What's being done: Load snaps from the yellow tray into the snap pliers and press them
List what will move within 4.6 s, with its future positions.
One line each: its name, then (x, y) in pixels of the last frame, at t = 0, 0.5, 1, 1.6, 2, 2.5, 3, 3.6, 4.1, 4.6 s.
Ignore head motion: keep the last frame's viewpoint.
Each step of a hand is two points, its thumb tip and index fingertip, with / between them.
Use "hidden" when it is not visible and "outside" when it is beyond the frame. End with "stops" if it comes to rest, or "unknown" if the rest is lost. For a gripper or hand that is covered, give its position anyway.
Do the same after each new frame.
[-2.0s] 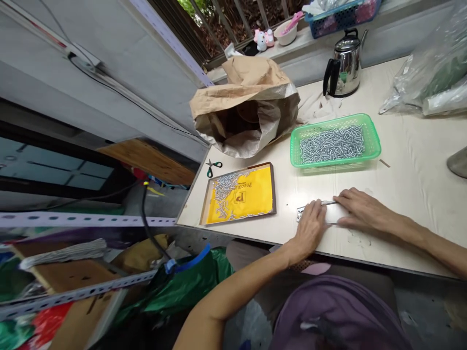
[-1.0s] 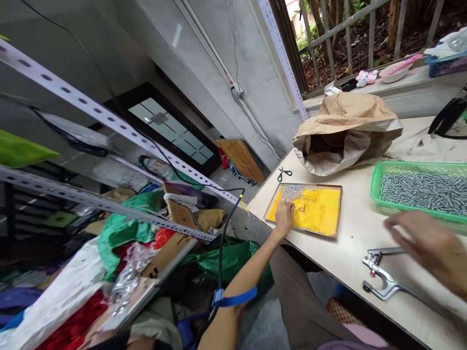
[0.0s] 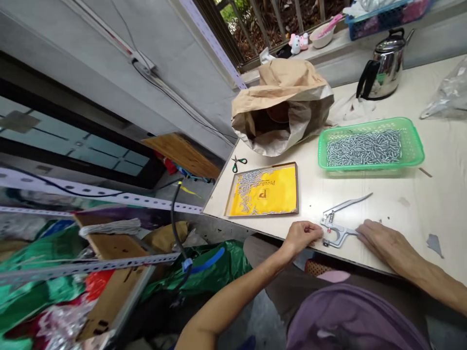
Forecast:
silver metal snap pliers: (339, 227) (338, 226) (338, 226) (337, 228) (350, 226) (355, 220) (336, 220) (333, 229) (339, 226) (337, 225)
left hand: (321, 230)/(320, 231) (329, 234)/(325, 238) (327, 237)/(326, 240) (328, 238)/(324, 243) (357, 239)/(357, 211) (354, 223)/(353, 212) (385, 263)/(376, 235) (246, 200)/(248, 201) (249, 195)/(254, 199) (327, 230)/(324, 232)
right hand: (360, 231)/(359, 239) (364, 233)/(361, 240) (359, 234)/(356, 231) (356, 234)/(353, 213) (361, 237)/(356, 214) (366, 219)/(366, 217) (353, 200)/(352, 202) (322, 210)/(318, 217) (357, 232)/(349, 232) (362, 235)/(354, 240)

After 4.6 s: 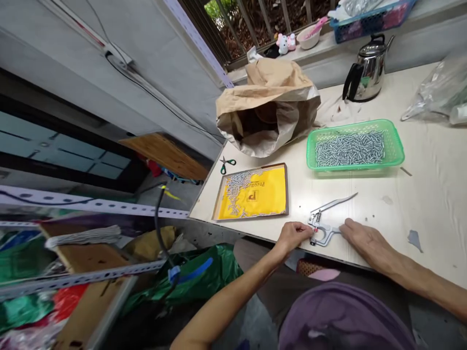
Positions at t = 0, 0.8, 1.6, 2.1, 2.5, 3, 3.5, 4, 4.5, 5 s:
silver metal snap pliers: (326, 225) (325, 225) (334, 229) (342, 225) (327, 224) (330, 219) (332, 227) (328, 224) stops
left hand: (316, 230)/(313, 232) (315, 236)/(313, 239) (340, 238)/(342, 214) (343, 226)/(341, 222) (360, 255)/(362, 233) (306, 242)/(310, 239) (242, 187)/(244, 189) (273, 207)/(274, 207) (319, 233)/(315, 237) (318, 239)/(315, 243)
right hand: (349, 234)/(342, 239) (343, 233)/(338, 217) (346, 231)/(335, 210) (352, 220)/(352, 226) (353, 198)/(353, 201) (313, 223)/(309, 233) unknown

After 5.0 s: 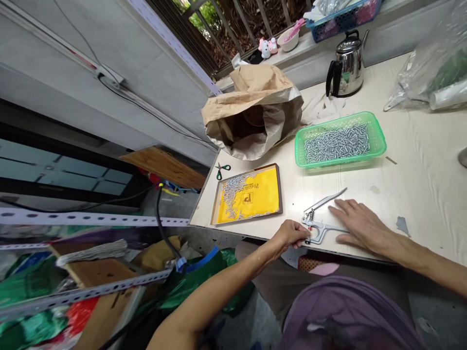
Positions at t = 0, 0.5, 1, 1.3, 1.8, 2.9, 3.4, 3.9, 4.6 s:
silver metal snap pliers: (320, 221) (320, 224) (330, 228) (336, 224) (320, 220) (324, 223) (324, 223) (320, 224) (316, 225)
left hand: (311, 233)/(309, 238) (311, 234)/(307, 239) (327, 228)/(334, 211) (332, 225)/(331, 221) (358, 256)/(352, 229) (244, 182)/(241, 177) (244, 192)/(247, 192) (253, 185)/(258, 186) (251, 193)/(257, 194)
right hand: (337, 230)/(331, 212) (337, 226)/(325, 203) (342, 235)/(330, 209) (344, 222)/(343, 223) (343, 197)/(344, 198) unknown

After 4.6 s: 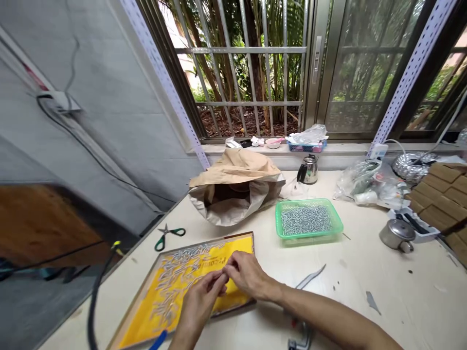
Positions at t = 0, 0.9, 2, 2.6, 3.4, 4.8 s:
silver metal snap pliers: (305, 313) hidden (306, 308) (305, 312) (306, 313) (304, 297)
left hand: (227, 274)/(227, 275) (220, 249)/(224, 251) (298, 329)/(291, 342) (299, 340)/(293, 348) (308, 332)/(302, 314) outside
right hand: (224, 268)/(227, 271) (223, 247)/(227, 250) (334, 320)/(326, 328) (330, 322)/(324, 322) (323, 312)/(307, 286) (287, 309)/(290, 322)

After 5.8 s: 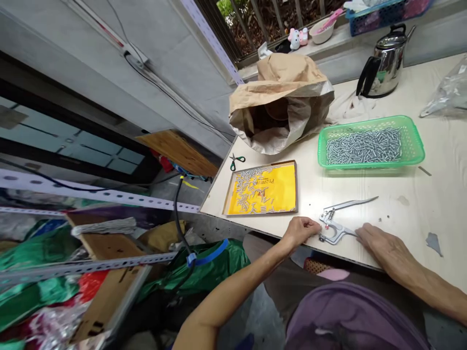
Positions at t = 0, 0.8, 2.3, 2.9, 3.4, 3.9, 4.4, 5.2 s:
left hand: (320, 228)/(319, 230) (325, 235)/(322, 240) (361, 240)/(363, 225) (301, 227)/(305, 222) (269, 200)/(272, 205) (316, 221)/(316, 224) (325, 230)/(323, 233) (327, 240)/(322, 244)
right hand: (365, 237)/(360, 244) (355, 236)/(352, 209) (361, 215)/(360, 202) (319, 227)/(321, 231) (335, 179)/(324, 177) (359, 232)/(356, 234) (362, 233)/(358, 239) (355, 235)/(345, 203)

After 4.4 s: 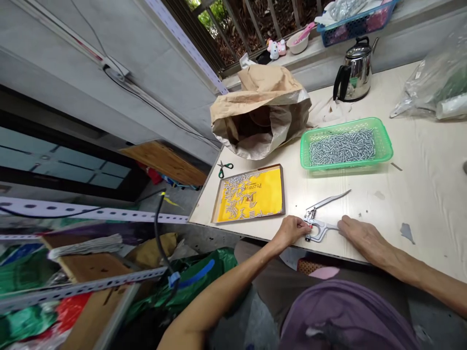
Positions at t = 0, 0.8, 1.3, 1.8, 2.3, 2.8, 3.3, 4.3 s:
silver metal snap pliers: (322, 220) (320, 225) (321, 225) (335, 225) (333, 216) (316, 220) (311, 219) (320, 221)
left hand: (310, 229)/(309, 232) (313, 239)/(309, 243) (311, 239)/(305, 243) (337, 232)/(336, 211) (335, 223)/(335, 211) (353, 245)/(346, 225) (256, 207)/(260, 206) (314, 228)/(307, 233)
right hand: (344, 229)/(341, 235) (339, 231)/(328, 202) (340, 230)/(334, 213) (345, 230)/(336, 213) (343, 222)/(336, 208) (328, 196)/(326, 199) (298, 225)/(294, 233) (346, 230)/(338, 236)

